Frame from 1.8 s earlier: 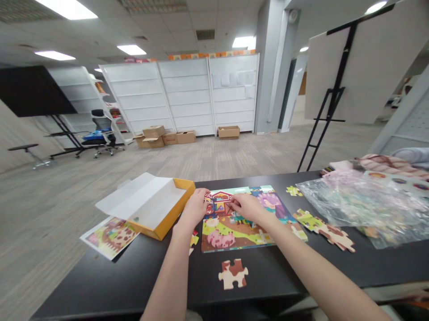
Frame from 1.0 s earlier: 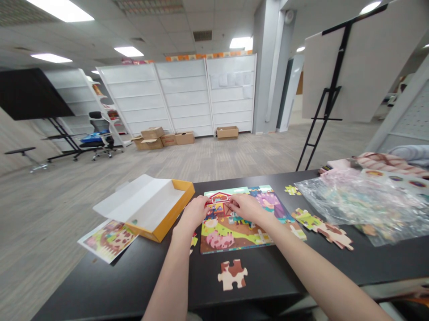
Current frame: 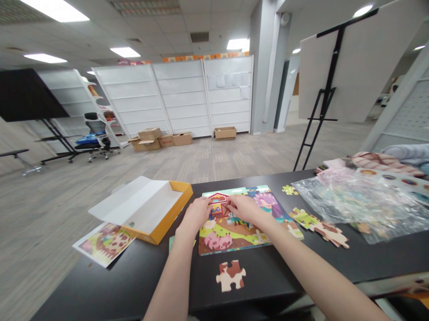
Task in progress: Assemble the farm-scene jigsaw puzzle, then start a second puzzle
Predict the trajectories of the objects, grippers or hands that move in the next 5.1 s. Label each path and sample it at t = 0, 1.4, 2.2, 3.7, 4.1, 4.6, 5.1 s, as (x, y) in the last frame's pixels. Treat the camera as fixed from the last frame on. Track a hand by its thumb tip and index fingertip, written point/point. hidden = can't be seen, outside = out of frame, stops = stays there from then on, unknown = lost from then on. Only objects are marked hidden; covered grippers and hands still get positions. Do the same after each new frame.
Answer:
red barn puzzle piece: (217, 209) (206, 209) stops
cream and brown cow puzzle piece: (322, 228) (332, 224) (226, 203) (247, 208) (268, 219) (269, 218) (269, 210)
left hand: (211, 206)/(212, 205) (215, 202)/(219, 200) (227, 202)/(226, 196) (229, 203)/(228, 202) (222, 208)/(224, 208) stops
right hand: (227, 204)/(231, 206) (328, 231)/(326, 222) (230, 206)/(225, 190) (246, 201)/(247, 198) (264, 214)/(263, 210) (264, 215)/(265, 209) (266, 221)/(268, 215)

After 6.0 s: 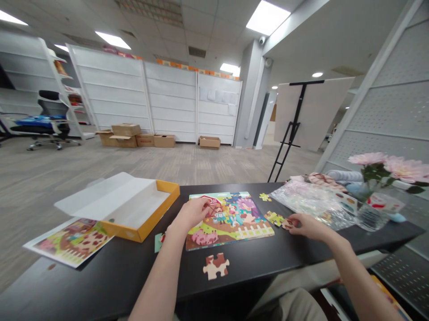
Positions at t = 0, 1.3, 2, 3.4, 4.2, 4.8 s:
cream and brown cow puzzle piece: (290, 224) (232, 209) (233, 210) (251, 218) stops
left hand: (209, 208)/(210, 210) (229, 213)/(230, 199) (229, 210)/(230, 212) (222, 211)/(224, 213) (221, 210)/(222, 212) (220, 211)/(222, 210)
right hand: (290, 230)/(290, 226) (231, 200)/(230, 200) (235, 205)/(234, 203) (258, 219)/(254, 213) (270, 218)/(269, 210) (273, 217)/(269, 208)

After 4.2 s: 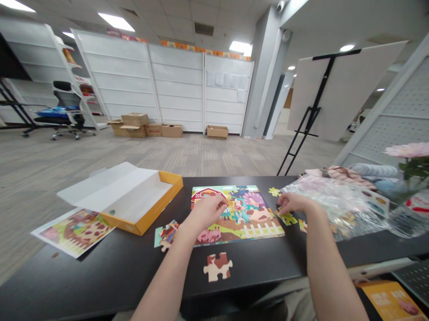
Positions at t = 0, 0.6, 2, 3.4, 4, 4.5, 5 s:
yellow-green puzzle piece: (284, 214) (284, 210) (239, 205) (260, 192) (247, 195) (248, 196) (240, 197)
left hand: (225, 206)/(226, 207) (224, 206)/(226, 205) (233, 209)/(239, 202) (224, 207)/(226, 207) (224, 208)/(225, 208) (223, 207)/(224, 208) (226, 208)/(228, 202)
right hand: (280, 215)/(279, 207) (283, 214)/(280, 204) (244, 207)/(242, 204) (260, 191)/(261, 189) (247, 198)/(252, 194) (248, 199)/(253, 197) (245, 205)/(249, 198)

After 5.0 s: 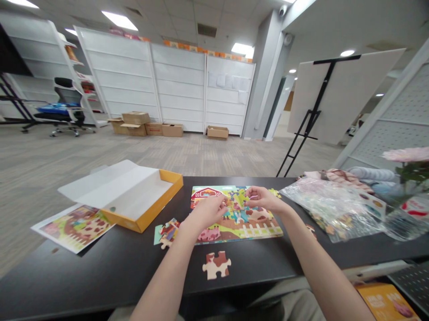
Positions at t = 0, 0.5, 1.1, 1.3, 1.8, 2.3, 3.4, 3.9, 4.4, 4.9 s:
yellow-green puzzle piece: (240, 197) (234, 201) (248, 190) (244, 191) (259, 181) (242, 192) (236, 193) (233, 195) (250, 195) (244, 207)
left hand: (226, 208)/(228, 202) (230, 206)/(235, 192) (219, 207)/(223, 203) (218, 208)/(220, 209) (218, 209)/(220, 210) (219, 208)/(220, 210) (184, 192)/(187, 191) (217, 202)/(219, 202) (212, 204)/(212, 206) (214, 206)/(213, 206)
right hand: (245, 205)/(248, 199) (241, 206)/(240, 202) (251, 186)/(252, 185) (247, 190)/(250, 186) (262, 179)/(265, 178) (246, 191)/(247, 187) (241, 192)/(240, 189) (240, 193)/(239, 190) (254, 195)/(254, 191) (247, 207)/(246, 202)

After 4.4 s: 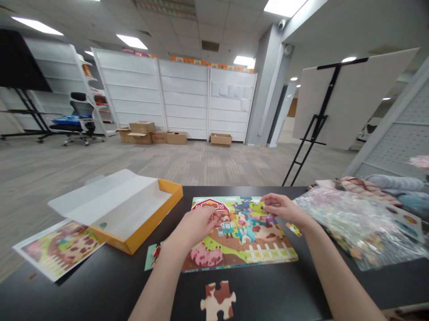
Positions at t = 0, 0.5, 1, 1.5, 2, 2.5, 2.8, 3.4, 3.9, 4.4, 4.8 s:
yellow-green puzzle piece: (257, 209) (251, 223) (248, 230) (242, 228) (242, 225) (260, 206) (267, 207) (268, 205) (262, 208) (254, 209) (254, 212)
left hand: (214, 219)/(214, 221) (216, 221)/(216, 222) (225, 226)/(231, 224) (226, 229)/(233, 224) (234, 233)/(240, 218) (226, 220)/(231, 214) (224, 221)/(228, 216) (222, 221)/(226, 218) (222, 223)/(226, 219) (221, 223)/(224, 223) (222, 223)/(227, 216)
right hand: (261, 209)/(261, 203) (254, 223)/(253, 217) (248, 222)/(245, 219) (248, 226)/(249, 220) (250, 227)/(250, 219) (263, 204)/(266, 200) (268, 206)/(270, 202) (268, 211)/(265, 200) (260, 211)/(262, 203) (255, 211)/(256, 203) (255, 220)/(264, 216)

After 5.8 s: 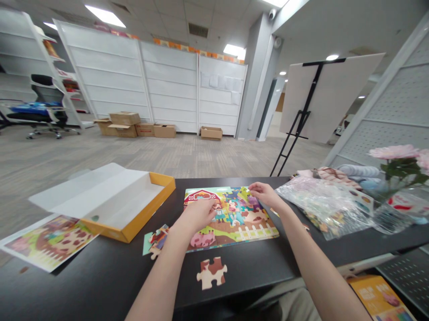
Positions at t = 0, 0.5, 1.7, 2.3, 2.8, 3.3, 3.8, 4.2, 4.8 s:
yellow-green puzzle piece: (245, 193) (246, 196) (238, 189) (238, 190) (230, 195) (231, 194) (237, 187) (245, 183) (251, 181)
right hand: (250, 192)/(249, 191) (251, 196)/(251, 190) (241, 185)/(241, 183) (241, 186)/(241, 184) (234, 191)/(236, 190) (235, 190)/(234, 185) (240, 186)/(240, 181) (248, 181)/(249, 178) (252, 177)/(253, 175)

